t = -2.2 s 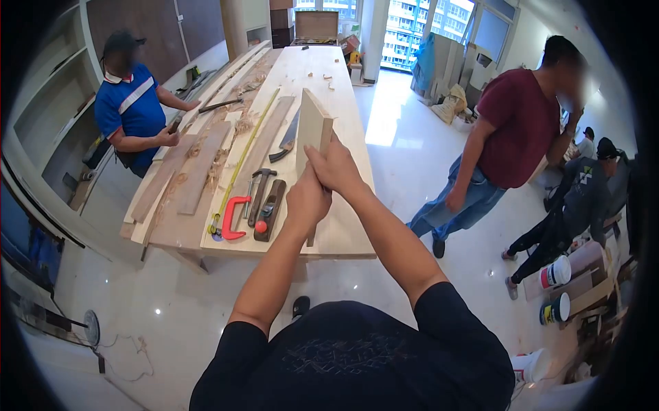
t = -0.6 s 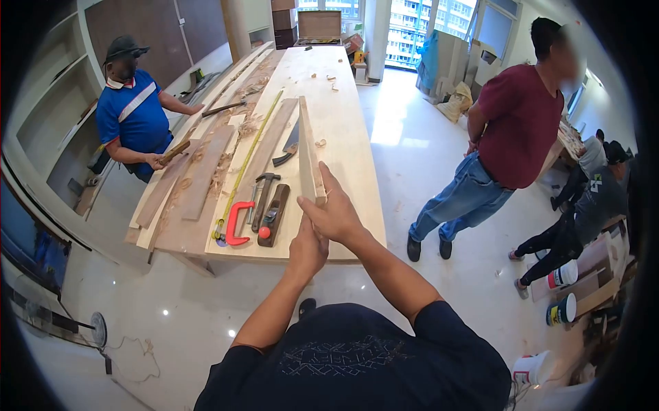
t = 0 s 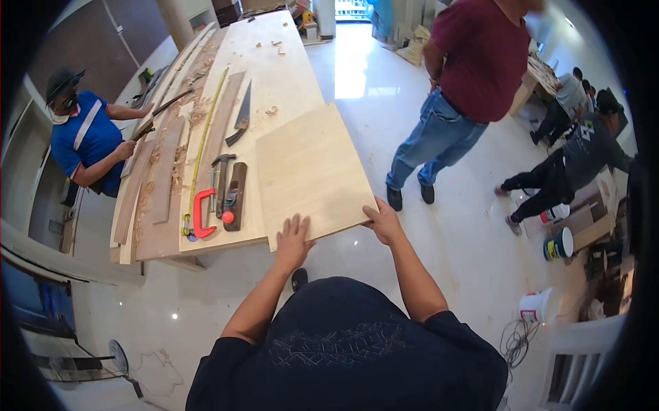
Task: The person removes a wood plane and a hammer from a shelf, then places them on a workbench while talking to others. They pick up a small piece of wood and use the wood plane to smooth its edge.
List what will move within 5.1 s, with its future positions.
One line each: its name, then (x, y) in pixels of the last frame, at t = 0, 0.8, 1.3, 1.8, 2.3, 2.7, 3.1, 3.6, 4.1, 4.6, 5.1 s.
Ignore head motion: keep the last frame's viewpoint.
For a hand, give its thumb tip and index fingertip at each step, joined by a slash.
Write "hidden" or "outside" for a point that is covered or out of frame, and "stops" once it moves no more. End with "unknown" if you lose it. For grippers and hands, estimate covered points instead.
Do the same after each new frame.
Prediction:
square plywood panel: (312, 175) (296, 173) (301, 172) (303, 165) (303, 165) (303, 165) (303, 165) (303, 165) (306, 172) (316, 169) (317, 165)
wooden hand plane with orange knob: (235, 196) (235, 196) (236, 187) (231, 197) (353, 153) (363, 166) (362, 156) (335, 114) (347, 138) (354, 139) (356, 147)
left hand: (314, 243)/(306, 217) (256, 216)/(249, 204) (238, 209)/(222, 200) (238, 212)/(224, 208) (341, 174)/(337, 151) (340, 159)/(348, 145) (319, 144)/(308, 133) (321, 147)/(309, 133) (271, 158)/(250, 155) (326, 151)/(314, 137) (340, 151)/(328, 134)
right hand: (364, 206)/(363, 196) (351, 212)/(354, 194) (355, 211)/(360, 198) (369, 198)/(372, 192) (353, 168)/(349, 172) (376, 177)/(379, 148) (357, 162)/(364, 163) (330, 114)/(335, 121) (342, 141)/(345, 146) (350, 140)/(350, 146) (350, 140)/(354, 145)

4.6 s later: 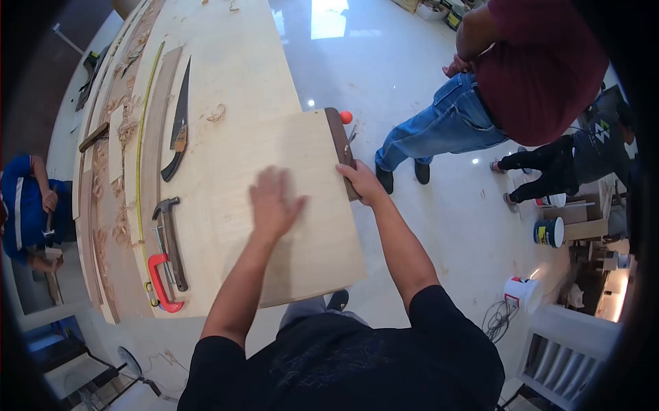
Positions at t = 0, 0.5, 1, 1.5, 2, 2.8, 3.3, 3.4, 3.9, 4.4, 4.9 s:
wooden hand plane with orange knob: (343, 152) (345, 165) (356, 205) (351, 179) (370, 251) (342, 150) (356, 197) (342, 148) (358, 203) (362, 220) (362, 224)
left hand: (302, 198)/(282, 171) (323, 193)/(303, 163) stops
right hand: (338, 166)/(337, 166) (339, 171)/(343, 166) (350, 225)/(357, 212) (342, 198)/(351, 188) (361, 272)/(365, 256) (335, 168)/(344, 157) (345, 216)/(354, 199) (334, 170)/(344, 157) (348, 225)/(359, 204) (354, 242)/(364, 221) (355, 245)/(363, 226)

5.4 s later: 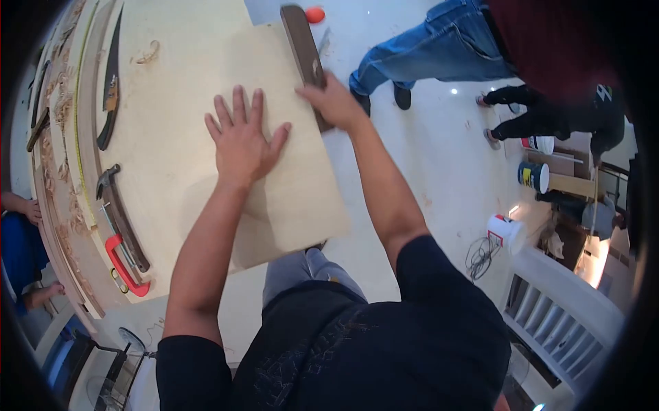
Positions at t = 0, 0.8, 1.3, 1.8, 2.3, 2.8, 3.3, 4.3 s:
square plywood panel: (251, 144) (259, 160) (244, 181) (207, 375) (240, 229) (255, 184) (243, 201) (232, 317)
wooden hand plane with orange knob: (308, 65) (372, 239) (412, 273) (434, 288) (441, 276) (401, 235) (379, 227) (390, 328)
left hand: (283, 125)/(256, 89) (286, 132)/(258, 97) (328, 222)/(324, 191) (320, 364)/(298, 369) unknown
right hand: (296, 90)/(310, 76) (366, 266)/(371, 242) (398, 292)/(405, 273) (419, 303)/(425, 288) (421, 297)/(429, 276) (384, 260)/(392, 239) (363, 252)/(366, 232) (414, 328)/(425, 318)

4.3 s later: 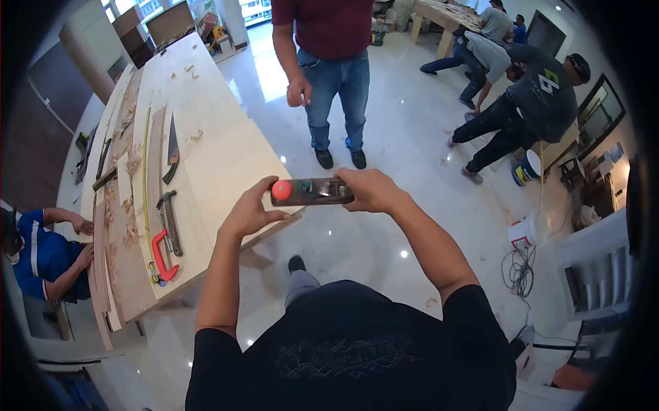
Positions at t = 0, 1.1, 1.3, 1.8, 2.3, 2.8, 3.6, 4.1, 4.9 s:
wooden hand plane with orange knob: (317, 191) (262, 174) (259, 173) (248, 144) (250, 147) (247, 149) (245, 151) (244, 155) (246, 166)
left hand: (288, 218)/(277, 181) (242, 203)/(233, 187) (241, 202)/(232, 185) (227, 171)/(215, 149) (229, 173)/(217, 147) (226, 172)/(214, 148) (224, 174)/(212, 151) (224, 177)/(211, 154) (227, 189)/(215, 165)
right hand: (350, 204)/(341, 181) (298, 200)/(300, 161) (294, 215)/(290, 191) (356, 260)/(359, 261) (364, 274)/(366, 277) (359, 266)/(359, 269) (360, 270)/(361, 273) (342, 255)/(347, 253) (270, 176)/(264, 145)

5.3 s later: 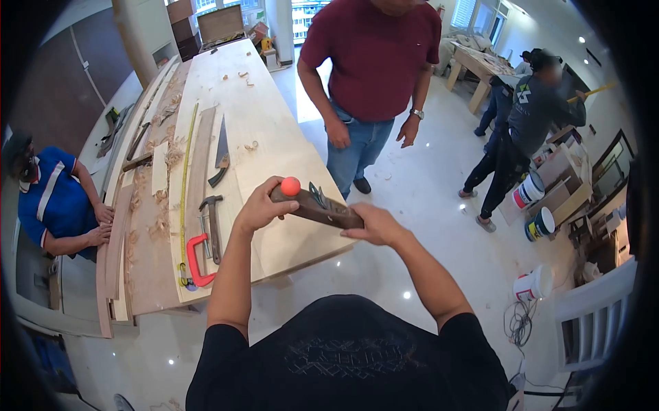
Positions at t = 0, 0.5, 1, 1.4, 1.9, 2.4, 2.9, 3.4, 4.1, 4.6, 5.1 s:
square plywood panel: (291, 220) (291, 220) (291, 220) (291, 220) (291, 220) (291, 220) (304, 195) (299, 202) stops
wooden hand plane with orange knob: (320, 208) (337, 248) (348, 232) (342, 187) (371, 166) (384, 158) (404, 220) (392, 204) (375, 197) (361, 205) (359, 207)
left hand: (298, 205)/(292, 188) (315, 228)/(310, 220) (310, 244)/(308, 232) (331, 210)/(349, 180) (347, 170)/(356, 148) (364, 156)/(366, 134) (304, 227)/(285, 217) (268, 240)/(250, 241) (268, 242)/(251, 240) (287, 273)/(266, 252) (284, 275)/(268, 254)
right hand: (345, 235)/(350, 213) (346, 281)/(352, 262) (356, 265)/(366, 246) (359, 215)/(369, 199) (388, 188)/(393, 176) (397, 181)/(399, 167) (403, 232)/(405, 236) (391, 227)/(392, 226) (366, 215)/(369, 213) (354, 223)/(359, 219) (353, 225)/(357, 221)

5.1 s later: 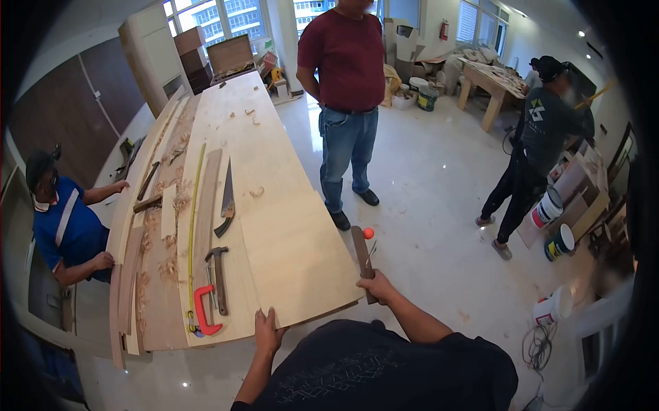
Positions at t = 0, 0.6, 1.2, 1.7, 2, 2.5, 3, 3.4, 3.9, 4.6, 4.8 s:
square plywood panel: (300, 260) (297, 258) (300, 259) (295, 263) (297, 261) (301, 262) (300, 257) (302, 247) stops
wooden hand plane with orange knob: (364, 262) (363, 262) (367, 262) (367, 268) (367, 268) (369, 269) (368, 262) (338, 216) (328, 195) (334, 209) (335, 210)
left hand: (288, 329)/(272, 309) (286, 330)/(271, 309) (303, 324)/(283, 302) (340, 309)/(333, 285) (340, 308)/(334, 286) (342, 309)/(336, 286) (323, 258)/(310, 249) (321, 238)/(309, 223) stops
right hand: (357, 283)/(363, 276) (357, 283)/(365, 274) (359, 283)/(366, 276) (358, 288)/(367, 281) (359, 287)/(367, 281) (362, 289)/(368, 282) (365, 281)/(371, 272) (334, 226)/(342, 226) (324, 200)/(330, 204) (332, 215)/(338, 220) (332, 216)/(338, 219)

